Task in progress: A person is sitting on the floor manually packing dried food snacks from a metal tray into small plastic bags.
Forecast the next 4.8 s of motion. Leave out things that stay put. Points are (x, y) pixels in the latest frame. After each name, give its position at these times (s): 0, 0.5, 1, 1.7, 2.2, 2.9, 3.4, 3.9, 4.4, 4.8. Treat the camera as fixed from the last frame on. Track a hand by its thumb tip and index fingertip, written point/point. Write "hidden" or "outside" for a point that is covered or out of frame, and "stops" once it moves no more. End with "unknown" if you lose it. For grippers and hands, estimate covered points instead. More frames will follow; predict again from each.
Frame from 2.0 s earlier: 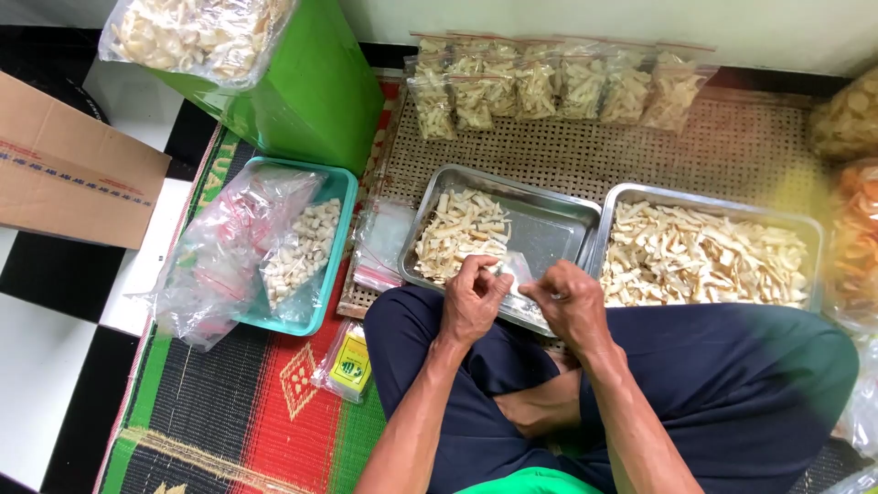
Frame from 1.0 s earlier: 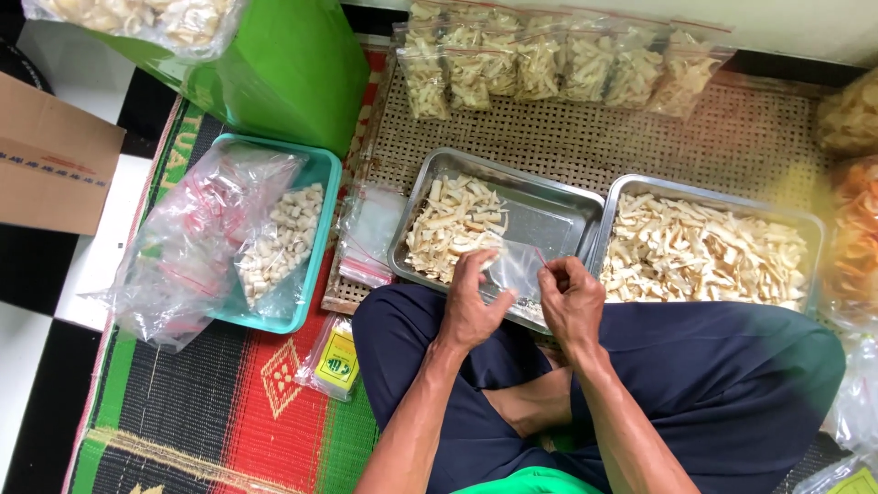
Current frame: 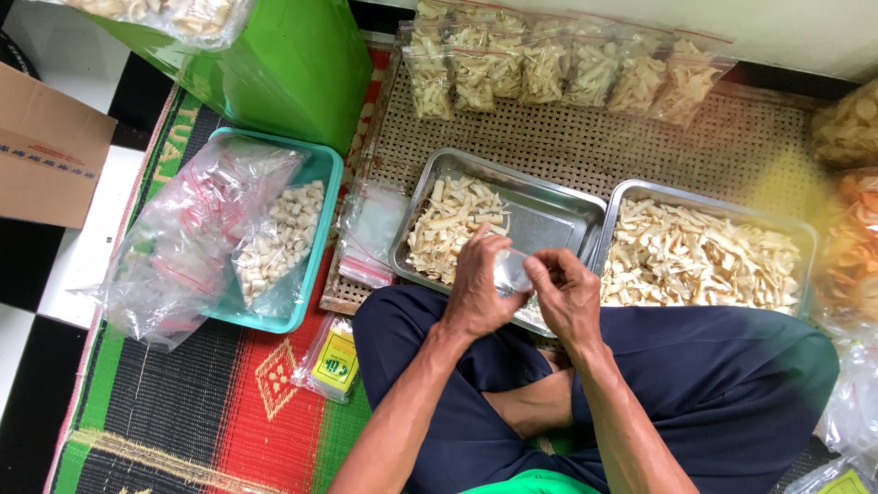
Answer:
small clear zip bag: (512, 272) (461, 237) (471, 239) (485, 250) (488, 258) stops
pinch of pale snack strips: hidden hidden hidden (527, 253) (509, 262) (504, 254) (499, 254) hidden hidden hidden
left hand: (530, 291)/(510, 244) (490, 248)/(454, 207) (495, 251)/(461, 207) (504, 268)/(483, 219) (506, 274)/(492, 232) (504, 275)/(493, 234) (504, 278)/(492, 236) (507, 277)/(490, 236) (521, 287)/(487, 213) (519, 281)/(486, 224)
right hand: (533, 258)/(536, 262) (486, 276)/(486, 231) (516, 269)/(514, 261) (523, 267)/(523, 262) (506, 267)/(511, 258) (509, 261)/(508, 257) (509, 258)/(507, 249) (510, 255)/(510, 244) (499, 252)/(502, 262) (500, 251)/(500, 250)

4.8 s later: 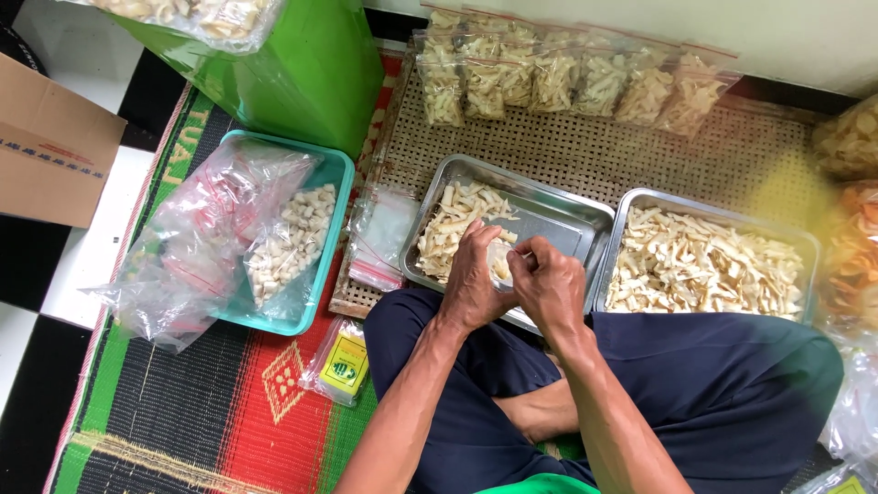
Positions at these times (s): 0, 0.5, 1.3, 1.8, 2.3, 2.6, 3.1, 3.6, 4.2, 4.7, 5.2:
small clear zip bag: (501, 263) (487, 257) (485, 255) (491, 258) (491, 262) (488, 262) (484, 253) (487, 254) (488, 259) (494, 262) (496, 264)
pinch of pale snack strips: hidden hidden hidden (540, 259) (506, 256) hidden hidden hidden hidden hidden hidden
pinch of pale snack strips: hidden hidden hidden hidden hidden hidden hidden hidden (554, 272) (526, 252) (508, 253)
left hand: (533, 287)/(502, 230) (514, 269)/(482, 230) (517, 271)/(479, 227) (518, 276)/(486, 231) (510, 275)/(489, 234) (507, 277)/(486, 234) (513, 270)/(479, 230) (514, 267)/(480, 228) (514, 272)/(483, 233) (516, 277)/(491, 236) (515, 278)/(497, 241)
right hand: (515, 257)/(515, 256) (527, 237)/(536, 243) (522, 281)/(529, 276) (535, 266)/(544, 257) (497, 260)/(498, 247) (493, 266)/(484, 246) (495, 273)/(496, 238) (518, 270)/(512, 262) (542, 278)/(538, 279) (515, 269)/(514, 270) (512, 257)/(519, 255)

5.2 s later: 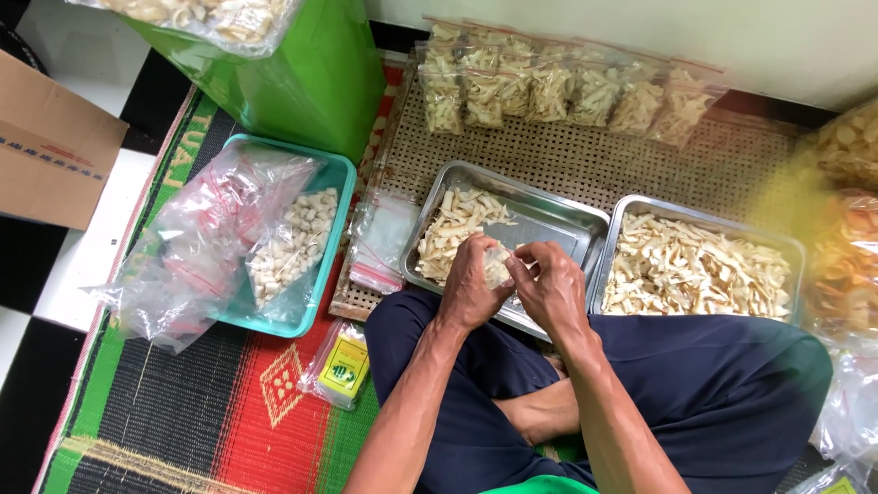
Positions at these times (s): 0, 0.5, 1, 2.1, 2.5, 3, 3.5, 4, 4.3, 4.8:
small clear zip bag: (495, 266) (500, 267) (491, 267) (487, 262) (491, 264) (494, 269) (494, 270) (495, 271) (492, 270) (479, 258)
pinch of pale snack strips: hidden hidden hidden (531, 282) (535, 263) (509, 274) (509, 266) hidden hidden hidden
left hand: (513, 280)/(496, 244) (530, 291)/(499, 226) (521, 280)/(493, 249) (516, 277)/(483, 248) (518, 280)/(486, 249) (509, 282)/(491, 255) (508, 284)/(494, 255) (514, 282)/(496, 253) (513, 288)/(495, 242) (510, 266)/(479, 248)
right hand: (511, 259)/(518, 258) (519, 262)/(517, 257) (512, 261)/(507, 259) (531, 285)/(535, 285) (533, 277)/(540, 271) (500, 284)/(502, 272) (500, 274)/(497, 261) (504, 265)/(515, 252) (500, 267)/(496, 260) (535, 276)/(541, 251)

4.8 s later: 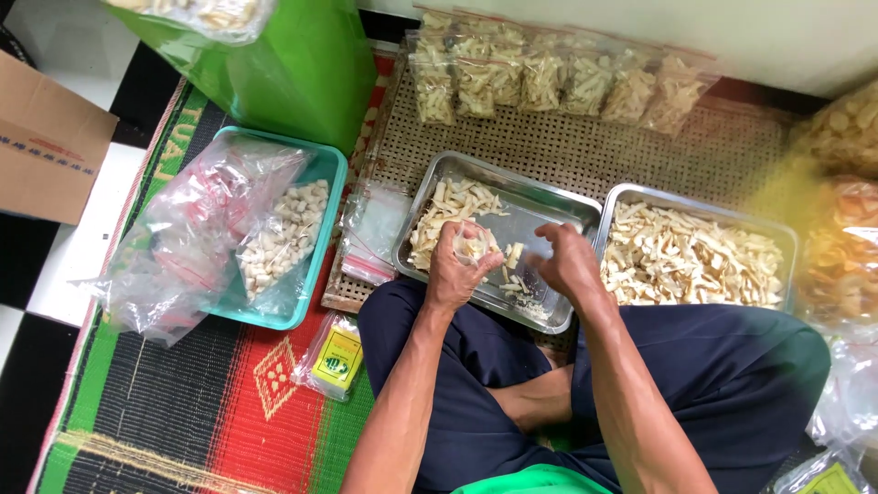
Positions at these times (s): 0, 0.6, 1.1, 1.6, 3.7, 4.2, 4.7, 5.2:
left hand: (503, 255)/(471, 237) (502, 251)/(473, 235) (504, 254)/(476, 234) (516, 265)/(485, 240) (516, 266)/(491, 241) (504, 253)/(474, 232) (504, 251)/(475, 230) (513, 264)/(491, 236)
right hand: (529, 265)/(535, 240) (507, 274)/(499, 254) (521, 269)/(525, 275) (512, 228)/(513, 218) unknown

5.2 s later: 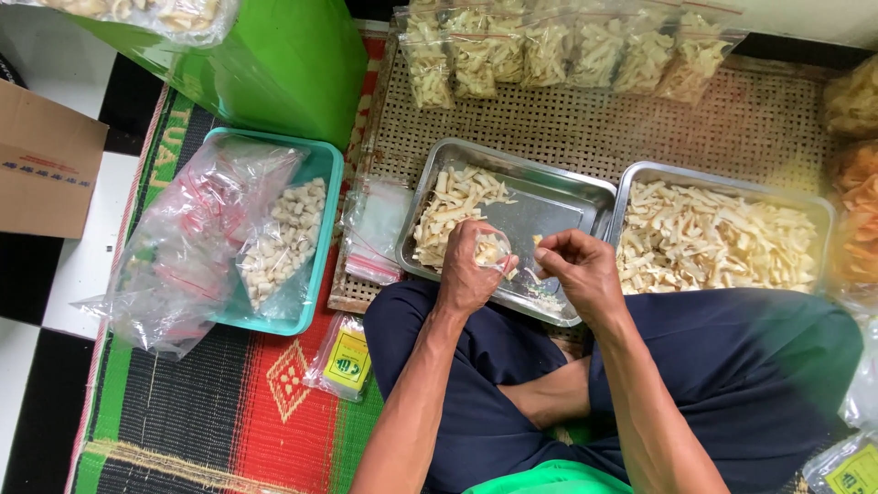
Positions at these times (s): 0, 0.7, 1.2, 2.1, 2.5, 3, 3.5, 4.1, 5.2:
small clear zip bag: (491, 250) (488, 253) (491, 254) (531, 244) (548, 267) (557, 235) (556, 246) (545, 248) (455, 208)
left hand: (518, 259)/(494, 231) (499, 268)/(492, 243) (509, 265)/(490, 237) (537, 268)/(511, 235) (530, 252)/(523, 245) (542, 259)/(545, 244) (537, 259)/(533, 235) (597, 298)/(516, 210) (496, 212)/(455, 192)
right hand: (533, 253)/(540, 245) (496, 251)/(490, 240) (499, 264)/(505, 268) (556, 251)/(562, 245) (559, 261)/(580, 277) (576, 247)/(571, 248) (572, 241)/(558, 236) (532, 254)/(550, 259) (487, 254)/(492, 232)

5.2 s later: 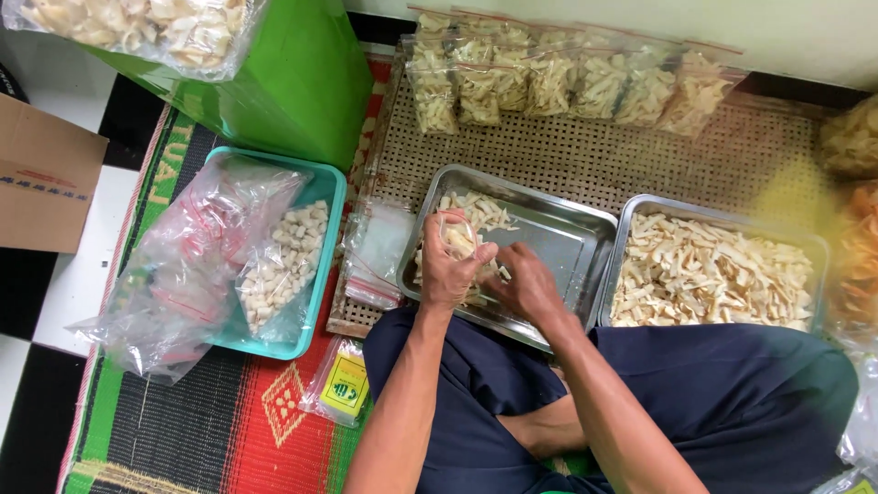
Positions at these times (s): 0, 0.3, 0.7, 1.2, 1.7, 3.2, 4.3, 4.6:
small clear zip bag: (460, 240) (463, 243) (479, 253) (487, 258) (486, 260) (486, 259) (491, 265) (495, 265)
left hand: (501, 247)/(459, 224) (500, 250)/(464, 229) (514, 262)/(479, 238) (513, 274)/(488, 247) (508, 271)/(486, 247) (513, 275)/(482, 247) (508, 277)/(489, 252) (504, 279)/(490, 251)
right hand: (489, 282)/(494, 260) (486, 280)/(487, 274) (525, 284)/(531, 279) (514, 248)/(523, 245) (513, 249)/(518, 245) (529, 302)/(537, 295) (496, 259)/(498, 260) (479, 277)/(491, 271)

